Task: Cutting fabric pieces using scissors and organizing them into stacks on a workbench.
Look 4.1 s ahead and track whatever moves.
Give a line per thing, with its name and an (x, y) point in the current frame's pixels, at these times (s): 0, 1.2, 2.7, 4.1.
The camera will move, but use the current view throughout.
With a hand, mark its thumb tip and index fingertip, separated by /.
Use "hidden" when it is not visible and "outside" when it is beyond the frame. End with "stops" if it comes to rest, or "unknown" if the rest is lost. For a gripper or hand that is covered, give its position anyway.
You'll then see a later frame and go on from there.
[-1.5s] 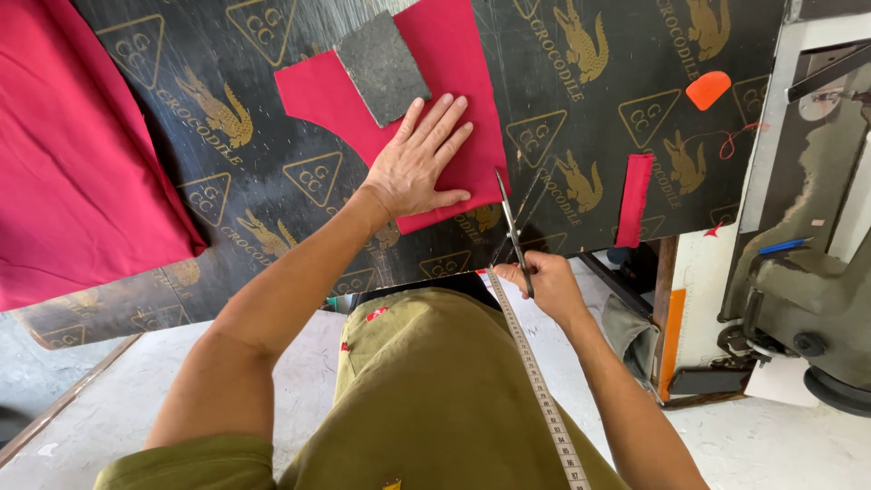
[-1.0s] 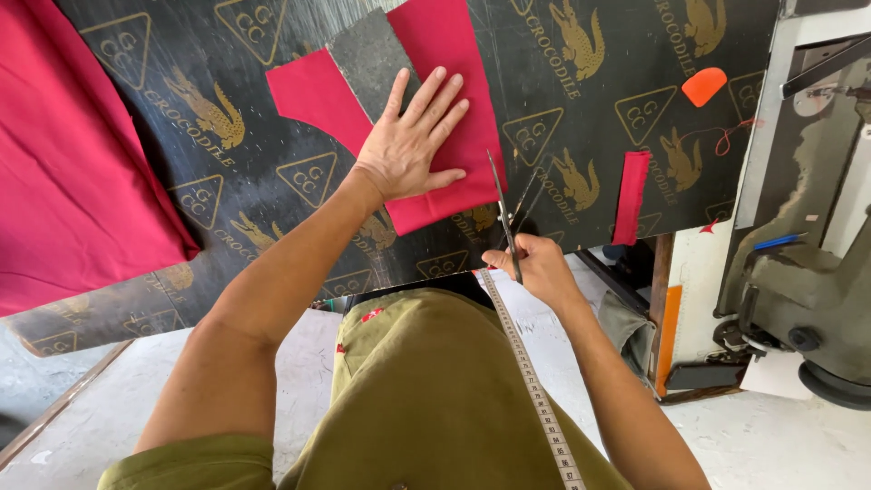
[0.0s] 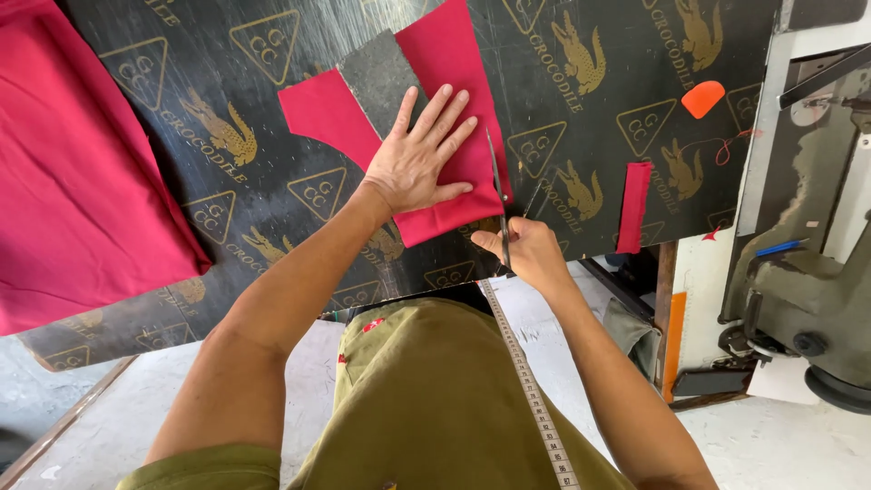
metal tailor scissors: (502, 212) (596, 335) (616, 180) (616, 180)
narrow red fabric strip: (634, 207) (615, 283) hidden hidden
left hand: (474, 190)/(477, 116) (483, 186)/(487, 129) (516, 295)/(526, 279) outside
right hand: (473, 236)/(521, 251) (591, 329)/(558, 341) (612, 313)/(608, 300) outside

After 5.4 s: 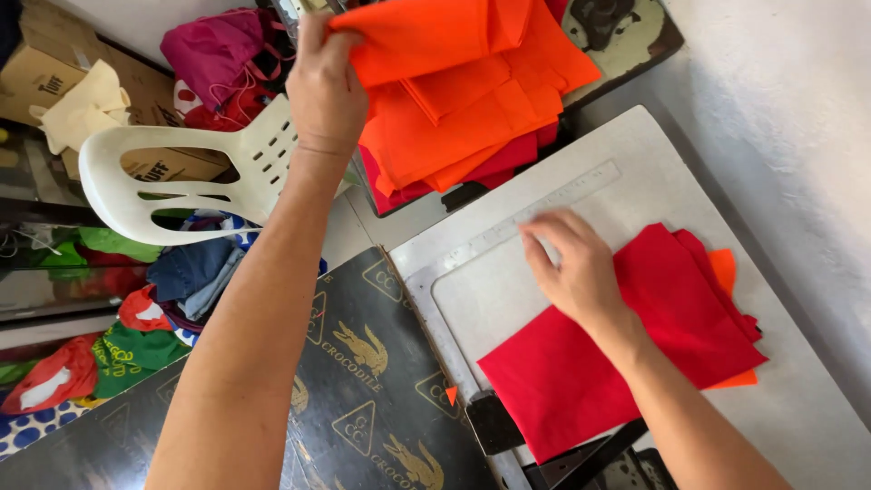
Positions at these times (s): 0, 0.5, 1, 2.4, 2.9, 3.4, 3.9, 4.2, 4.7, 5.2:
folded orange fabric: (415, 38) (409, 43) (432, 67) hidden hidden hidden hidden hidden hidden hidden
left hand: (334, 50)/(353, 39) (331, 74)/(354, 17) (451, 168)/(431, 141) outside outside outside outside outside outside outside
right hand: (530, 235)/(522, 229) (474, 44)/(478, 43) (490, 29)/(488, 14) outside outside outside outside outside outside outside

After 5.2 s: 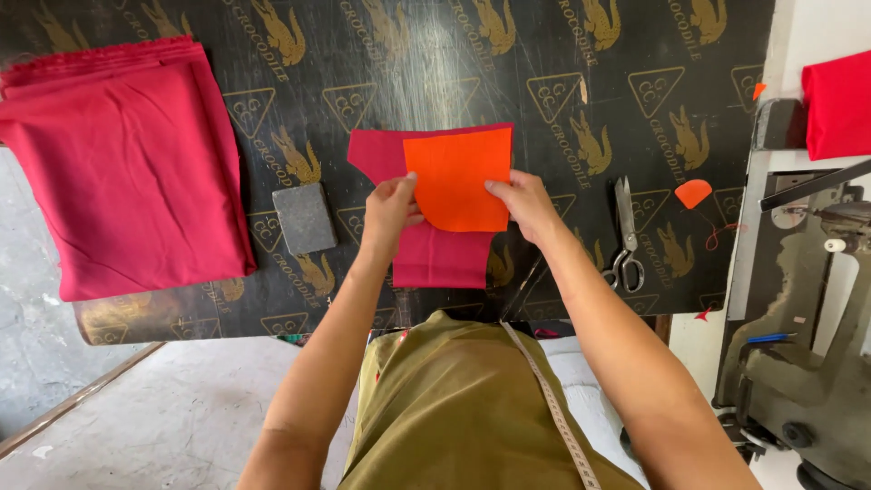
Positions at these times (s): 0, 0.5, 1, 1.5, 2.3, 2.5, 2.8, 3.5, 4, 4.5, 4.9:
gray weight block: (303, 218) (303, 218) (303, 218) (303, 218) (303, 218) (303, 218) (303, 218) (305, 223) (438, 216) (565, 209) (565, 209)
small crimson cut fabric panel: (438, 242) (438, 242) (438, 242) (438, 242) (482, 138) (538, 77) (592, 58) (583, 68) stops
large crimson fabric sheet: (129, 170) (129, 170) (129, 170) (129, 170) (129, 170) (129, 170) (129, 170) (151, 173) (243, 137) (288, 137) (241, 139)
orange pocket-shaped fabric piece: (459, 178) (460, 175) (459, 173) (464, 174) (669, 124) (679, 127) stops
left hand: (414, 173)/(408, 183) (419, 175)/(414, 183) (418, 174)/(409, 182) (421, 174)/(411, 181) (511, 168)/(496, 131) (572, 107)/(554, 69) (612, 108)/(604, 64) (201, 200)/(153, 189) (275, 212)/(259, 171) (381, 189)/(369, 185) (17, 218)/(5, 229)
right hand: (479, 182)/(480, 177) (495, 179)/(502, 184) (493, 179)/(502, 185) (495, 186)/(502, 190) (673, 193)/(700, 173) (615, 247)/(645, 213) (650, 236)/(666, 219) (314, 277)/(285, 240) (388, 223)/(404, 179) (390, 218)/(398, 190) (386, 227)/(397, 199)

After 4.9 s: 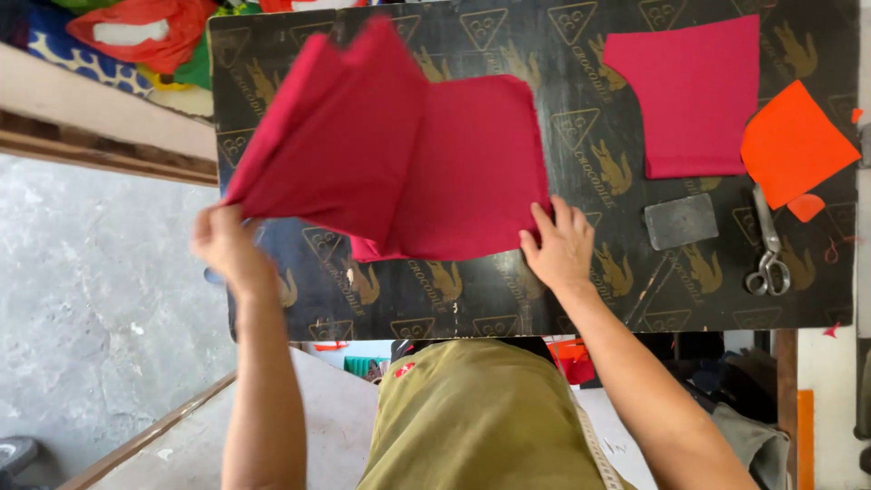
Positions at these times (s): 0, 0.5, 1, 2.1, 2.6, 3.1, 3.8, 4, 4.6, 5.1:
large crimson fabric sheet: (401, 157) (392, 194) (393, 190) (462, 191) (460, 197) (444, 161) (430, 160) stops
left hand: (239, 210)/(231, 218) (267, 252)/(241, 236) (293, 176)/(276, 139) (381, 320)/(361, 302) (324, 142)/(338, 125) (404, 190)/(380, 166) (354, 220)/(341, 202) (356, 213)/(344, 204) (358, 206)/(345, 200) (358, 204)/(346, 196)
right hand: (521, 233)/(533, 207) (526, 230)/(535, 202) (429, 155)/(419, 113) (576, 292)/(569, 287) (541, 325)/(537, 299) (618, 118)/(623, 99) (545, 287)/(567, 270) (547, 289)/(557, 289) (553, 291)/(567, 293) (556, 290)/(568, 293)

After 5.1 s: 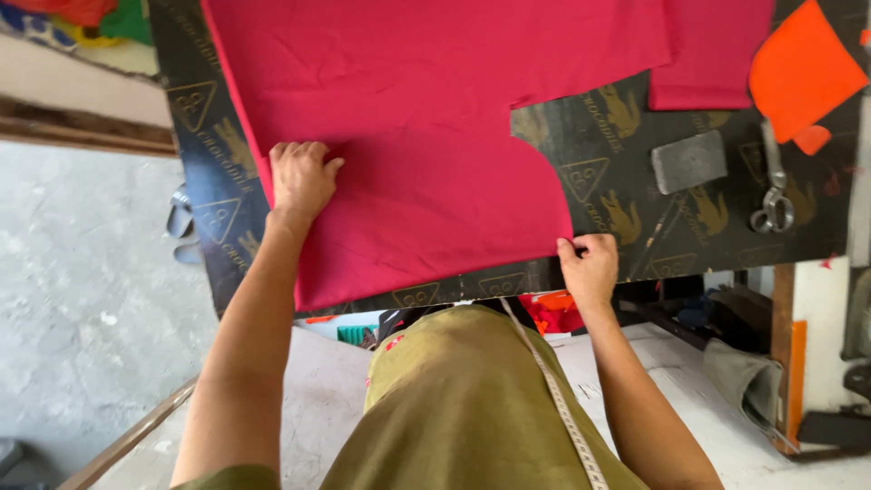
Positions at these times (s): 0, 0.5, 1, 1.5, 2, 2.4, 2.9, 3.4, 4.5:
small crimson cut fabric panel: (710, 48) (710, 48) (710, 48) (723, 79) (604, 137) (457, 192) (454, 192) (449, 184) (444, 163)
large crimson fabric sheet: (415, 116) (400, 96) stops
left hand: (340, 162)/(326, 154) (423, 228)/(404, 195) (562, 161)/(552, 139) (709, 28)/(681, 74) (602, 59)/(580, 77) (411, 176)/(400, 191) (397, 163)/(387, 182) (389, 172)/(383, 196) (344, 179)/(332, 170)
right hand: (562, 242)/(574, 245) (559, 242)/(573, 242) (727, 90)/(761, 90) (786, 123)/(790, 124) (671, 211)/(678, 192) (508, 251)/(512, 242) (504, 255)/(505, 267) (499, 256)/(510, 259) (499, 125)/(501, 110)

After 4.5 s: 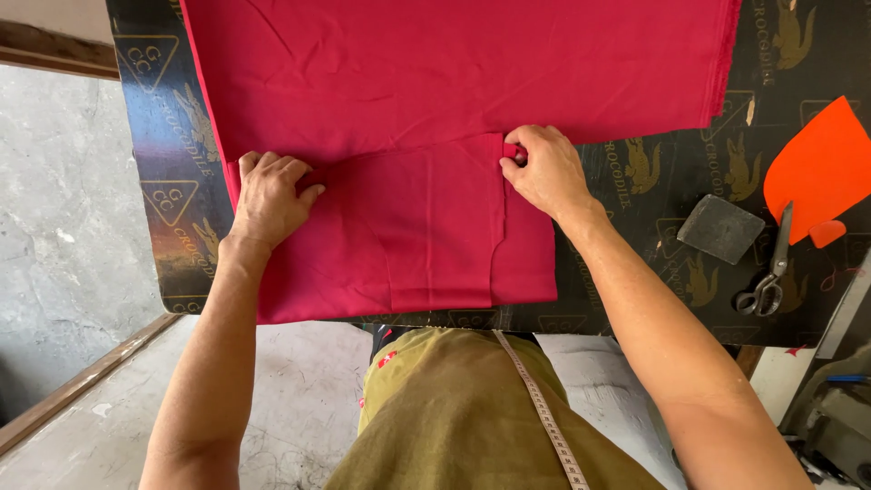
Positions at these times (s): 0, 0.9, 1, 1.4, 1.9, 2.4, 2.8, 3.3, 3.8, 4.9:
small crimson cut fabric panel: (429, 218) (429, 218) (431, 212) (428, 217) (427, 213) (434, 208) (434, 208) (437, 210) (442, 200) (447, 197)
left hand: (320, 187)/(308, 176) (417, 292)/(409, 270) (418, 307)/(410, 285) (401, 308)/(402, 302) (379, 227)/(370, 208) (363, 183)/(340, 144) (364, 180)/(341, 140) (366, 181)/(341, 143) (420, 226)/(410, 187) (411, 252)/(420, 245)
right hand: (503, 162)/(508, 146) (505, 281)/(513, 271) (491, 291)/(499, 290) (484, 294)/(482, 300) (476, 301)/(477, 306) (552, 157)/(571, 124) (509, 148)/(529, 106) (508, 144)/(508, 122) (450, 269)/(450, 237) (531, 312)/(547, 289)

